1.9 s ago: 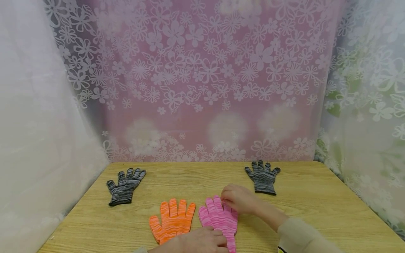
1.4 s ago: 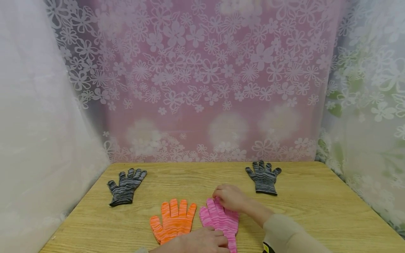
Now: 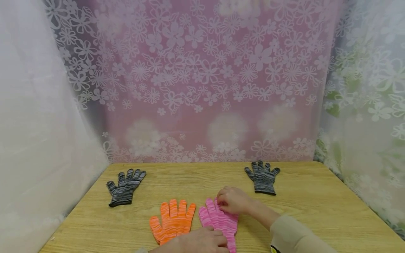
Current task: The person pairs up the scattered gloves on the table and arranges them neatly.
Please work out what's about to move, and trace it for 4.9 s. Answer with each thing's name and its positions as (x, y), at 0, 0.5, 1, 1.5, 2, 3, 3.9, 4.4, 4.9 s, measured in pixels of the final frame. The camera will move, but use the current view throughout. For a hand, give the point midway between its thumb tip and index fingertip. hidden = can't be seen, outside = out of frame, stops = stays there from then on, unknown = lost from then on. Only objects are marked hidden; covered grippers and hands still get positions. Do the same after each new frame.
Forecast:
right hand: (223, 205) (220, 203) (210, 201) (212, 199) (211, 202) (214, 208) (205, 209) (203, 209) (207, 215)

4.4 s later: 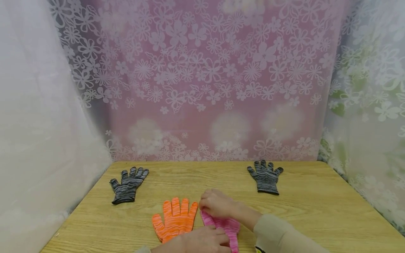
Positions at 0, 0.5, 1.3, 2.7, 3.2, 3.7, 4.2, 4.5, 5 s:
black and gray striped knit glove: (266, 178) (266, 178) (266, 178) (266, 178) (266, 178) (265, 179) (267, 183) (266, 181) (266, 195)
right hand: (205, 208) (209, 214) (213, 221) (246, 180) (269, 181) (270, 187) (271, 188) (275, 185) (279, 195)

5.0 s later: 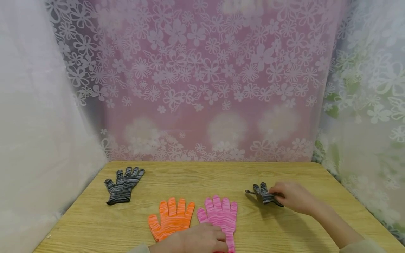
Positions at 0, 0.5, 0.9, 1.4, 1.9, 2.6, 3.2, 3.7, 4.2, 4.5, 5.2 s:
black and gray striped knit glove: (265, 195) (272, 212) (275, 224) (273, 224) stops
black and gray striped knit glove: (123, 186) (123, 186) (123, 186) (123, 186) (123, 186) (123, 186) (126, 183) (126, 178) (137, 172) (150, 163) (194, 149)
left hand: outside outside outside (219, 230) (187, 192) (142, 178) (129, 193) (127, 185) (138, 164) (149, 153) (189, 139)
right hand: (275, 195) (281, 218) (281, 236) (280, 242) (283, 248) (282, 245) stops

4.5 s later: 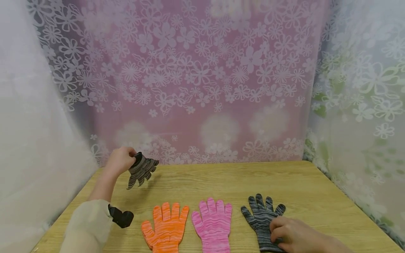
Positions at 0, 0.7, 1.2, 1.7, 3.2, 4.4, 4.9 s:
black and gray striped knit glove: (142, 168) (187, 153) (225, 165) (265, 184) (267, 211) (266, 217) (266, 216)
left hand: (141, 157) (182, 142) (226, 156) (263, 180) (280, 229) (271, 246) (273, 246)
right hand: (277, 244) (278, 243) (278, 243) (278, 243) (285, 241) (282, 234) (282, 240)

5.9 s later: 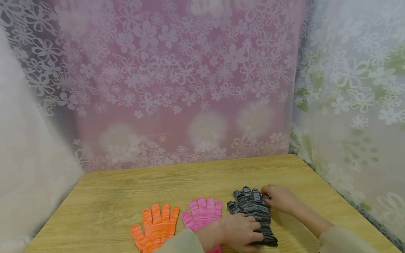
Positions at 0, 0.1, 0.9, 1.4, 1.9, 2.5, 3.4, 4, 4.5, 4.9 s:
right hand: (266, 196) (266, 195) (275, 196) (271, 194) (260, 191) (261, 190) (259, 195) (250, 190) stops

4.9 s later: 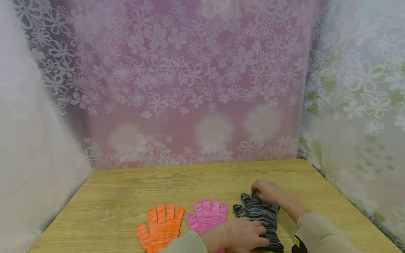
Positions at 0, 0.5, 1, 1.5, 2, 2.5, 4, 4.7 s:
right hand: (257, 191) (259, 198) (254, 196) (246, 196) (250, 192) (249, 193) (241, 207) (243, 203)

